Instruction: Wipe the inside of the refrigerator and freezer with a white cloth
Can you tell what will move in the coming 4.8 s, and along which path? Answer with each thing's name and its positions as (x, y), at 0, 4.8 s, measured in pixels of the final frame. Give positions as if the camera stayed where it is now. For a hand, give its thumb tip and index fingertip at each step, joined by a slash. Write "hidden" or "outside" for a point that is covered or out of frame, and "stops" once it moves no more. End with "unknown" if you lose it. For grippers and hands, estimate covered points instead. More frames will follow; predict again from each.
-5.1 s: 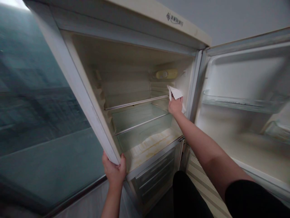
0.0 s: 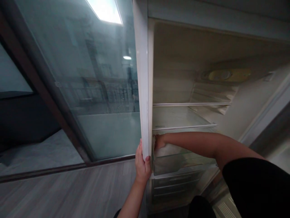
left hand: (148, 158)/(141, 144) (160, 161)/(142, 145)
right hand: (154, 151)/(149, 145) (203, 147)/(206, 147)

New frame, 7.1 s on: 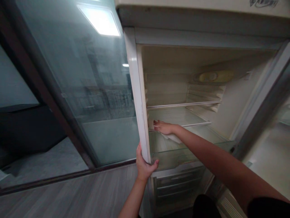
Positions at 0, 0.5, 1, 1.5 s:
white cloth: hidden (192, 165) (183, 155) (185, 155)
clear plastic crisper drawer: (187, 148) (185, 149) (178, 133) (178, 130)
left hand: (157, 159)/(140, 145) (157, 160)/(140, 146) (152, 153)/(140, 146) (157, 161)/(141, 151)

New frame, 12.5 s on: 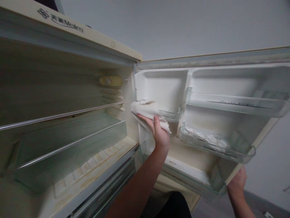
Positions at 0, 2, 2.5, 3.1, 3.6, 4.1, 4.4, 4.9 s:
white cloth: (150, 114) (201, 70) (212, 78) (229, 91) (206, 118) (224, 123) (278, 130) (200, 88)
refrigerator door with clear bins: (199, 124) (183, 121) (180, 120) (178, 119) (179, 114) (179, 115) (179, 116) (181, 116)
left hand: (154, 118)/(137, 115) (236, 83)/(223, 88) unknown

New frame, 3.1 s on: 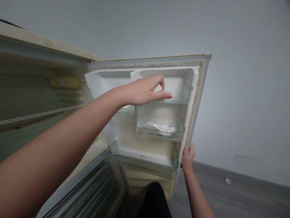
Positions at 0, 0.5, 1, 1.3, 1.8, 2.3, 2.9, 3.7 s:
white cloth: (158, 88) (150, 111) (157, 113) (188, 114) (124, 87) (175, 105) (155, 114) (179, 120)
refrigerator door with clear bins: (145, 116) (145, 111) (146, 113) (145, 113) (148, 113) (150, 116) stops
left hand: (172, 94)/(165, 90) (157, 125)/(157, 126) (151, 95)/(159, 97) (187, 104)/(181, 100) (138, 107)/(134, 85) (176, 123)/(199, 107) (157, 118)/(158, 109) (178, 119)/(178, 118)

